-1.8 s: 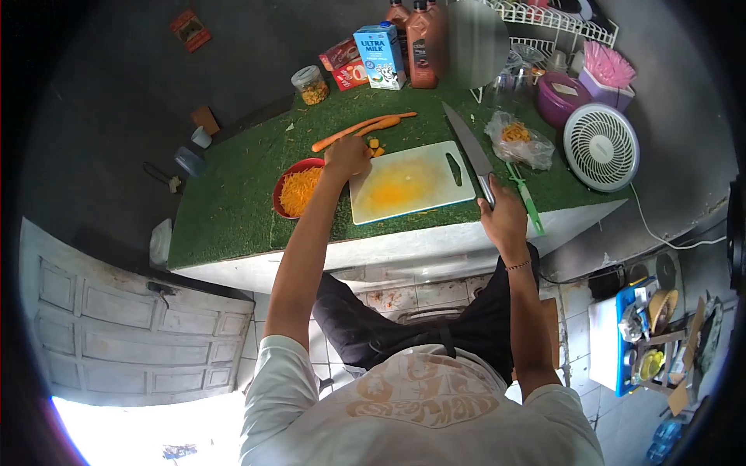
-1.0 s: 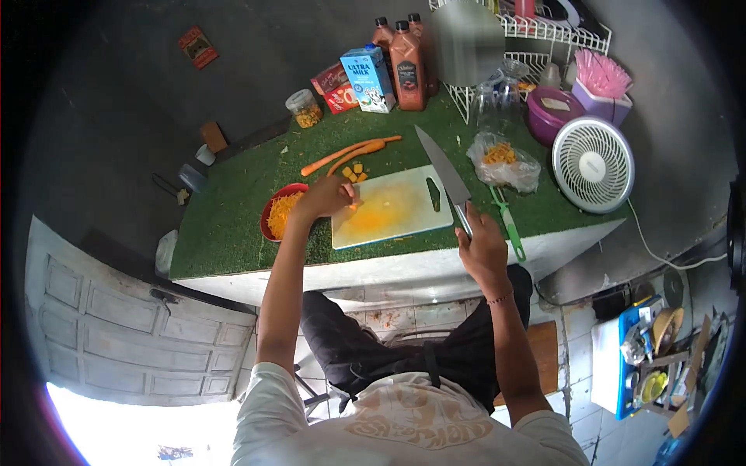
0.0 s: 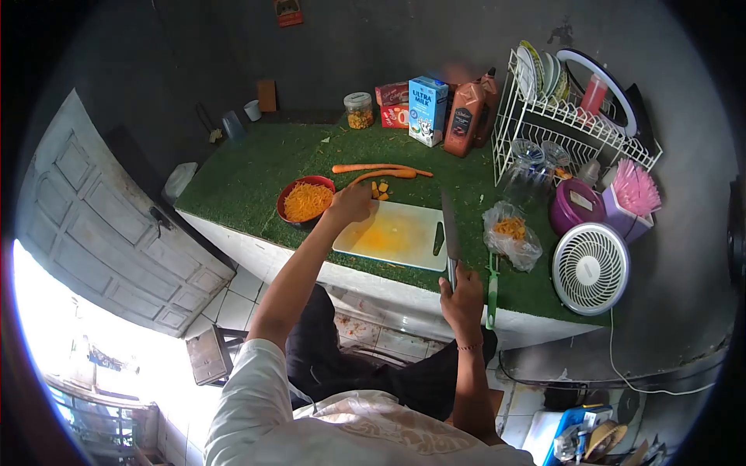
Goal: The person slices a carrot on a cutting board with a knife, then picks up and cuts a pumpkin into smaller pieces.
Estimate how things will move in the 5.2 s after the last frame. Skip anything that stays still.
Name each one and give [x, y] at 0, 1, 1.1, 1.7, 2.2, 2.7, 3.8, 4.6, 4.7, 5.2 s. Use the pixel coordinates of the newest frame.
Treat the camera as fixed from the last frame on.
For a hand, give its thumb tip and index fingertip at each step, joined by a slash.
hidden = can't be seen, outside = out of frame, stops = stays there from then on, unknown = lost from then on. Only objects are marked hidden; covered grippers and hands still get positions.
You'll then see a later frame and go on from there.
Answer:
large steel kitchen knife: [450, 236] [451, 243] [455, 246] [390, 246] [385, 243] [381, 236] [379, 230] [378, 225] [379, 222] [376, 228]
left hand: [366, 203]/[363, 200] [373, 242]/[372, 230] [373, 243]/[373, 232] [372, 245]/[373, 237] stops
right hand: [442, 283]/[459, 263] [446, 280]/[460, 264] [452, 280]/[463, 269] [393, 290]/[404, 289] [387, 289]/[397, 288] [380, 280]/[392, 274] [376, 268]/[388, 268] [379, 261]/[390, 261] [380, 260]/[391, 261] [373, 267]/[385, 269]

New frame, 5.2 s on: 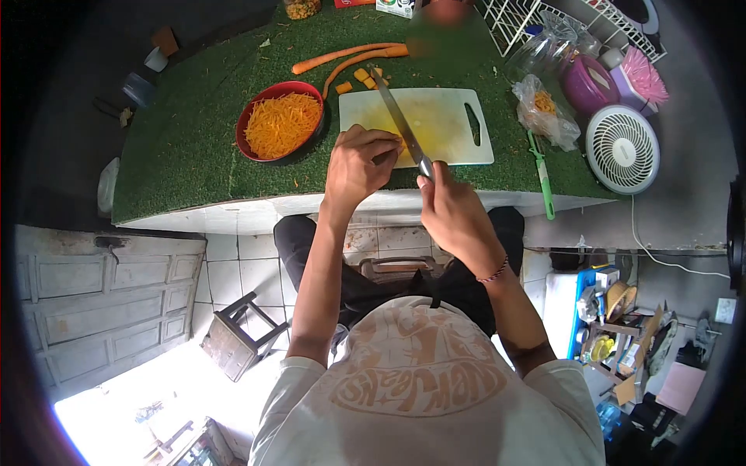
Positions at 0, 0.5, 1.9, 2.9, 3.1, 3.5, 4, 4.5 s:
large steel kitchen knife: [403, 127] [403, 127] [398, 127] [399, 129] [399, 130] [399, 132] [404, 128] [418, 132]
right hand: [418, 182]/[432, 179] [423, 180]/[435, 176] [410, 172]/[425, 170] [416, 182]/[429, 182] [414, 183]/[429, 183] [408, 184]/[426, 184] [420, 173]/[434, 172] [437, 187]/[446, 188]

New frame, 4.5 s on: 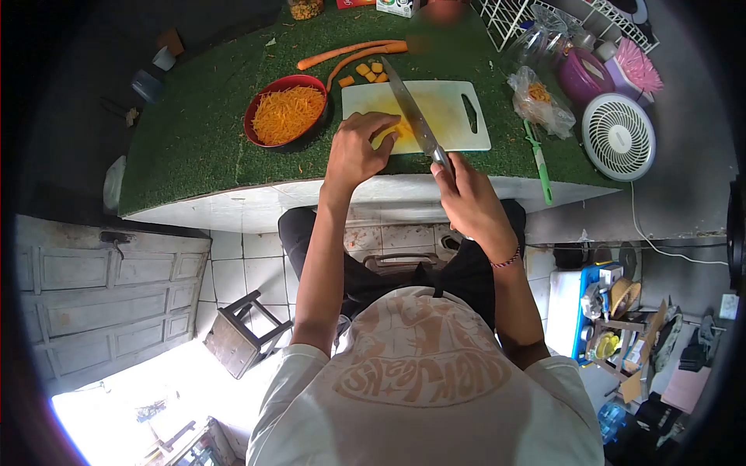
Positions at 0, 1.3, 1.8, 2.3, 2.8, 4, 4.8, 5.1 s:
large steel kitchen knife: [416, 118] [399, 125] [401, 127] [399, 127] [398, 127] [398, 127] [417, 133] [402, 134]
small orange carrot chunk: [399, 129] [392, 144] [394, 144] [393, 146] [393, 145] [393, 144] [397, 142] [390, 140]
left hand: [394, 135]/[395, 125] [390, 146]/[388, 134] [392, 146]/[390, 138] [390, 147]/[392, 140] [388, 148]/[392, 142] [387, 146]/[387, 135] [389, 149]/[394, 139] [385, 145]/[388, 130]
right hand: [435, 169]/[444, 171] [415, 171]/[425, 171] [417, 173]/[427, 174] [414, 174]/[425, 178] [411, 178]/[423, 176] [409, 179]/[424, 178] [437, 178]/[445, 180] [422, 180]/[431, 183]

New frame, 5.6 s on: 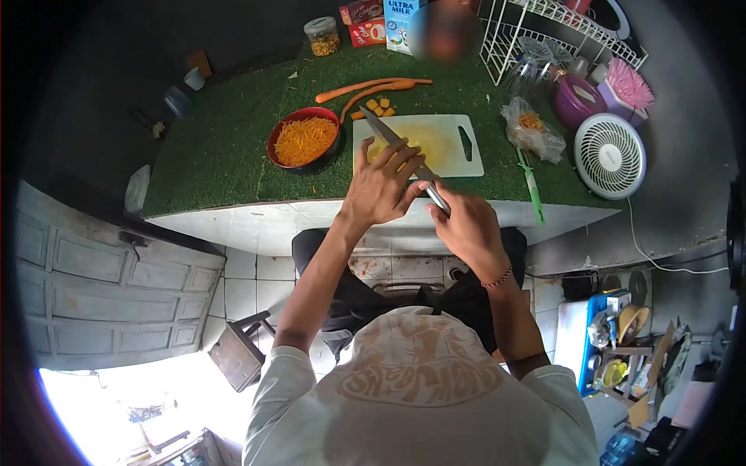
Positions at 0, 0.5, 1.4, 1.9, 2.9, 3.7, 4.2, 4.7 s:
large steel kitchen knife: [406, 158] [414, 153] [407, 158] [405, 161] [416, 151] [449, 159] stops
left hand: [427, 182]/[420, 157] [418, 186]/[406, 156] [423, 183]/[417, 156] [424, 179]/[418, 151] [411, 153]/[406, 142] [369, 110]/[369, 103] [366, 93]/[371, 83] [358, 121]/[359, 115]
right hand: [432, 208]/[437, 183] [435, 209]/[441, 179] [429, 208]/[432, 180] [428, 210]/[431, 182] [438, 203]/[444, 175] [463, 210]/[473, 185] stops

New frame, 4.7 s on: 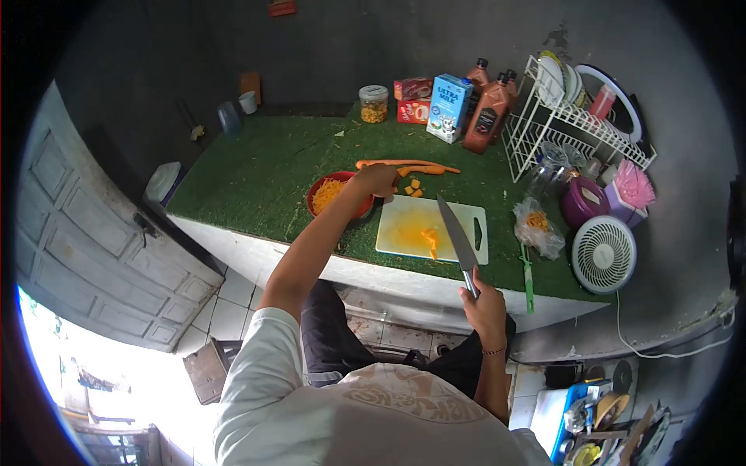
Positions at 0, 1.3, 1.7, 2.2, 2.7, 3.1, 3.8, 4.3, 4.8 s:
large steel kitchen knife: [460, 242] [432, 242] [426, 231] [422, 241] [429, 233] [459, 248] [448, 238] [443, 236] [443, 232]
small orange carrot chunk: [430, 240] [416, 233] [400, 229] [400, 229] [400, 229] hidden hidden hidden hidden
small orange carrot chunk: hidden [386, 269] [394, 261] [390, 257] [402, 247] [441, 241] stops
left hand: [389, 194]/[391, 189] [385, 275]/[389, 261] [396, 269]/[395, 256] [391, 263]/[391, 250] [401, 255]/[400, 240] [442, 248]/[441, 237] [433, 247]/[433, 237] stops
right hand: [460, 292]/[475, 268] [438, 269]/[426, 273] [434, 260]/[423, 264] [425, 265]/[412, 267] [431, 259]/[422, 265] [460, 273]/[453, 281] [454, 269]/[452, 284] [448, 265]/[451, 279] [450, 257]/[448, 278]

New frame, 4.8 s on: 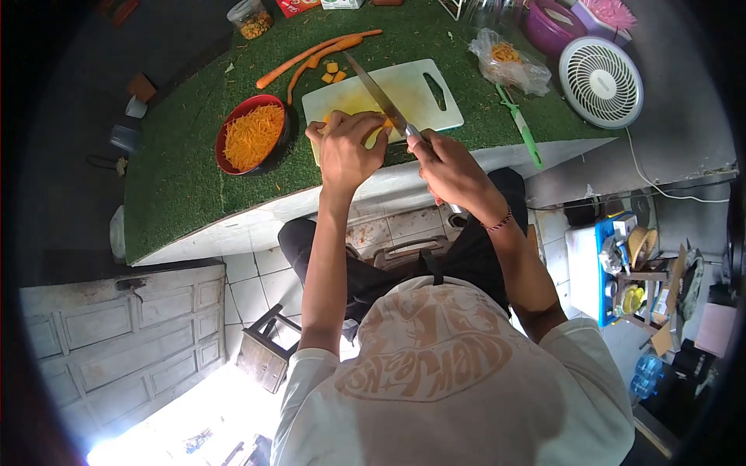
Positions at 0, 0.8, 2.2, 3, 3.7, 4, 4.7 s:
right hand: [410, 136]/[421, 160] [403, 129]/[415, 151] [403, 141]/[417, 157] [404, 129]/[416, 151] [393, 145]/[412, 155] [395, 126]/[409, 158] [404, 136]/[415, 160]

